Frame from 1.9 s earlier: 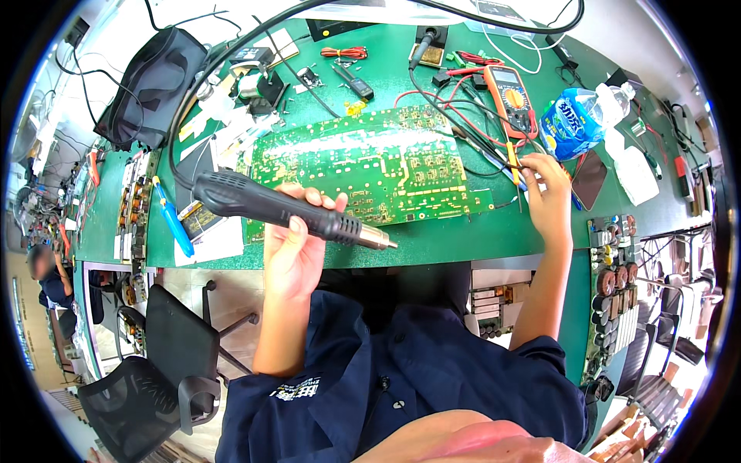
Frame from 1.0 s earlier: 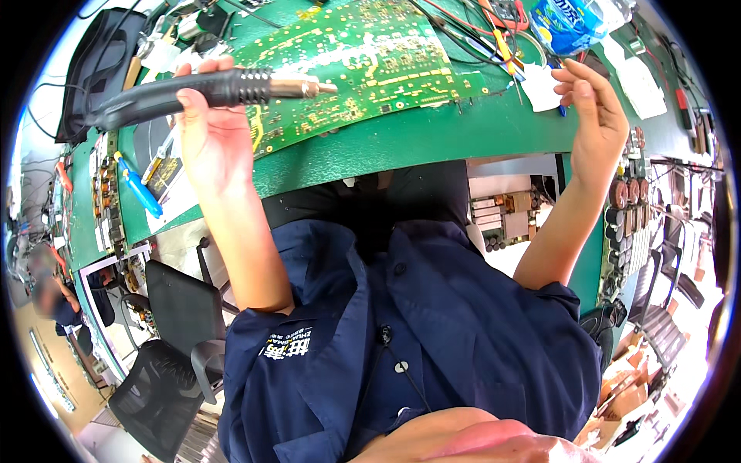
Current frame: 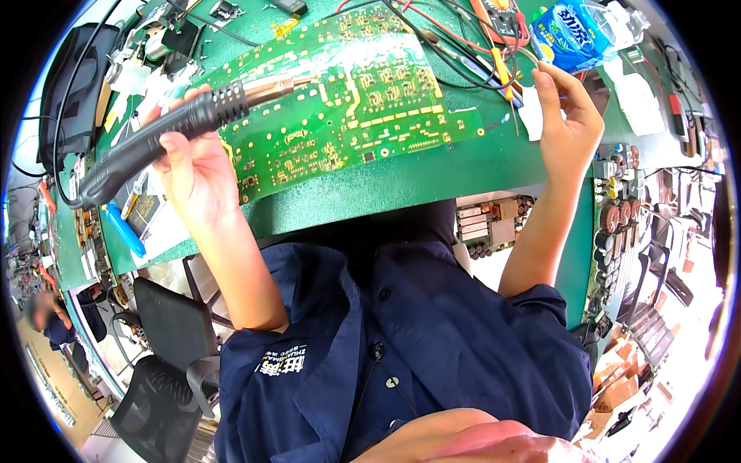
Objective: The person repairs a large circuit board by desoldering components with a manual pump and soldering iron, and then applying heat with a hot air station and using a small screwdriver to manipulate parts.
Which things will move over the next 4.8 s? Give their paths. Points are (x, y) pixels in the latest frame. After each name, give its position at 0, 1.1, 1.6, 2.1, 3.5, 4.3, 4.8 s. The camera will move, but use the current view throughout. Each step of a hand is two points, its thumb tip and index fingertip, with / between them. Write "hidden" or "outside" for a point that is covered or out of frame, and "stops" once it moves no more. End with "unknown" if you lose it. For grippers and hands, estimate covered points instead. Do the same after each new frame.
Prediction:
black hot air gun with metal nozzle: (191, 120) (186, 140) (177, 152) (186, 147) (208, 147) (211, 156) (221, 148)
slim silver flat-bladed tool: hidden hidden hidden hidden (571, 67) (506, 124) (433, 114)
left hand: (157, 144)/(155, 103) (149, 166)/(148, 117) (145, 186)/(143, 129) (141, 185)/(139, 129) (166, 197)/(154, 122) (139, 222)/(134, 147) (138, 228)/(137, 141)
right hand: (545, 72)/(541, 67) (649, 439)/(641, 423) (625, 441)/(614, 438) (666, 306)/(669, 284) (593, 83)/(593, 85) (594, 104)/(550, 124) (454, 115)/(460, 88)

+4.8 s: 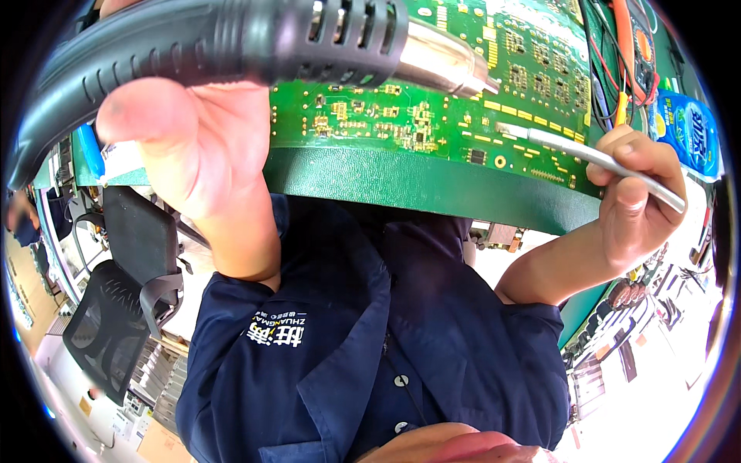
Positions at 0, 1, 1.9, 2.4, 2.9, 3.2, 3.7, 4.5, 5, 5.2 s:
black hot air gun with metal nozzle: (255, 41) (272, 57) hidden hidden hidden hidden hidden hidden hidden hidden
slim silver flat-bladed tool: (591, 155) (569, 180) (562, 178) (552, 180) (548, 178) (554, 186) (574, 174) (570, 173) (567, 166) (562, 168)
left hand: (76, 178)/(109, 13) (94, 152)/(126, 12) unknown
right hand: (632, 197)/(623, 145) (577, 200)/(608, 191) (565, 191)/(594, 190) (552, 191)/(582, 207) (549, 188)/(577, 204) (558, 195)/(585, 206) (581, 184)/(603, 196) (568, 191)/(607, 181) (564, 178)/(599, 181) (564, 175)/(594, 188)

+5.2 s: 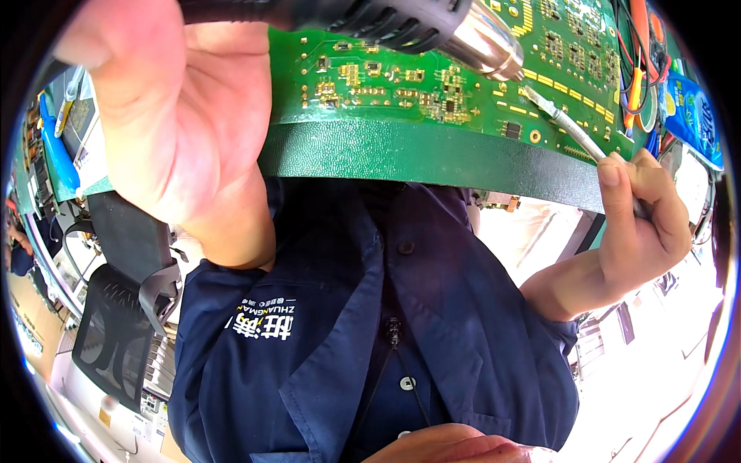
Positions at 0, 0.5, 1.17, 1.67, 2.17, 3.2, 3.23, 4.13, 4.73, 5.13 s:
black hot air gun with metal nozzle: hidden hidden hidden (382, 13) (380, 15) (390, 18) (394, 18) (399, 19) (388, 25) (401, 21)
slim silver flat-bladed tool: (591, 146) (594, 149) (574, 162) (578, 166) (574, 171) (599, 163) (602, 163) (621, 69) (612, 54) (609, 51)
right hand: (592, 153)/(621, 170) (591, 163)/(626, 174) (573, 172)/(598, 198) (577, 179)/(602, 201) (571, 192)/(592, 218) (594, 185)/(611, 189) (601, 188)/(623, 187) unknown

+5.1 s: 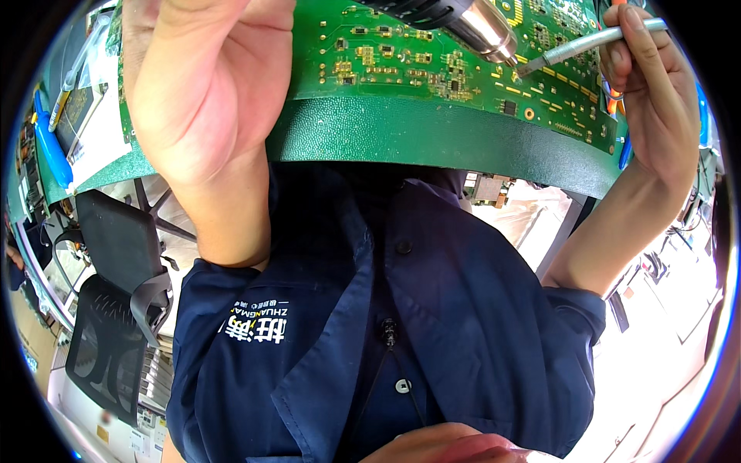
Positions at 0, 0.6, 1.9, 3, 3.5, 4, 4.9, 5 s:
black hot air gun with metal nozzle: (411, 9) (412, 6) (416, 11) (427, 13) (431, 17) (426, 17) (417, 17) (417, 16)
slim silver flat-bladed tool: (591, 41) (599, 53) (607, 113) (607, 121) (590, 115) (598, 111) (590, 146) (588, 146)
right hand: (639, 21)/(607, 12) (653, 52)/(612, 27) (654, 120)/(622, 97) (658, 134)/(624, 112) (612, 136)/(613, 131) (611, 121)/(615, 115) (601, 171)/(614, 153) (594, 181)/(606, 160)

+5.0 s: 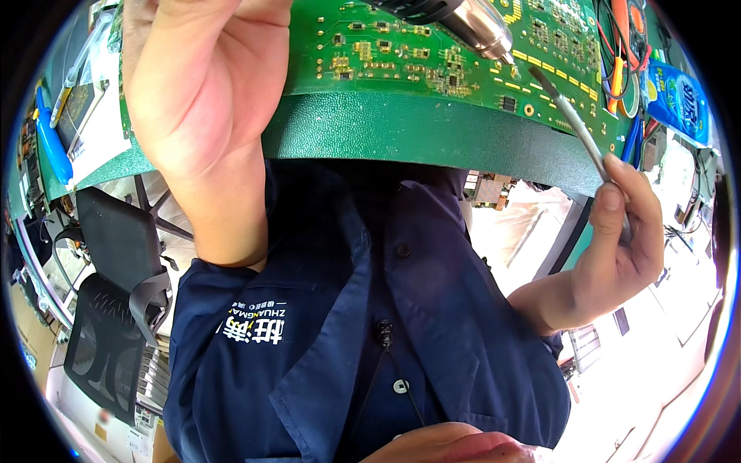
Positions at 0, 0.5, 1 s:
slim silver flat-bladed tool: (589, 144) (587, 172) (549, 179)
right hand: (596, 179)/(607, 157) (583, 225)/(582, 193) (506, 244)/(540, 196)

